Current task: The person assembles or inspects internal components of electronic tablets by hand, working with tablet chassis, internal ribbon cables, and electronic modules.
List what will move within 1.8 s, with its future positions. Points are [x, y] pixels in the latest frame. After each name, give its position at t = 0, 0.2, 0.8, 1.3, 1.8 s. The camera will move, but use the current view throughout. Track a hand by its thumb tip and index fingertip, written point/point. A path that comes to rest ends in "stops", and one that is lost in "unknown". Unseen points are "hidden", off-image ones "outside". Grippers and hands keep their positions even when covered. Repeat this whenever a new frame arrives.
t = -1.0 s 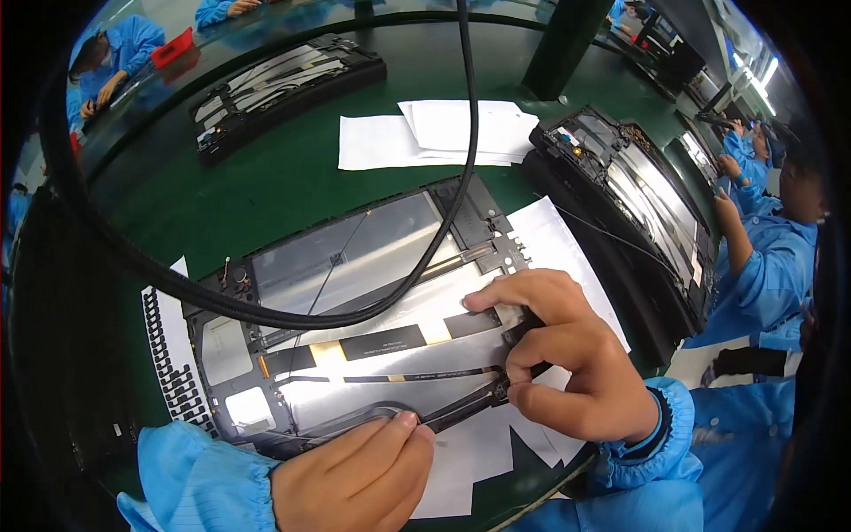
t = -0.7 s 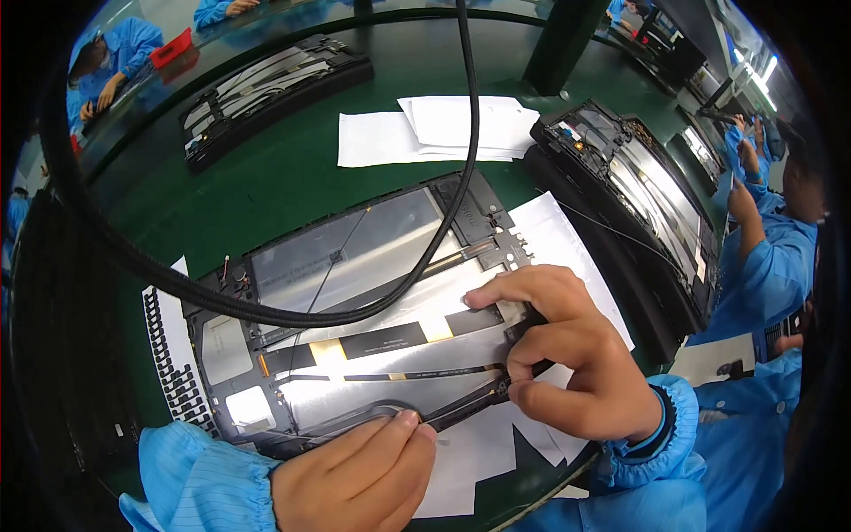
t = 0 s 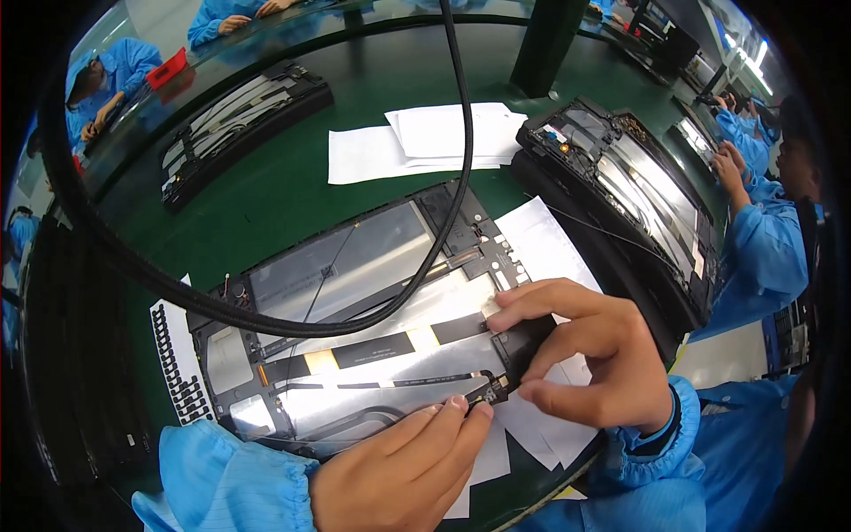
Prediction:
open black tablet chassis with ribbon cables: [359, 327] [359, 327] [359, 327] [356, 313] [90, 208]
left hand: [451, 475]/[469, 433] [447, 475]/[470, 431] [441, 434]/[475, 397] [321, 250]/[297, 228] [69, 125]/[62, 159]
right hand: [518, 369]/[510, 344] [512, 373]/[502, 348] [500, 359]/[489, 326] [394, 459]/[405, 379] [120, 385]/[235, 130]

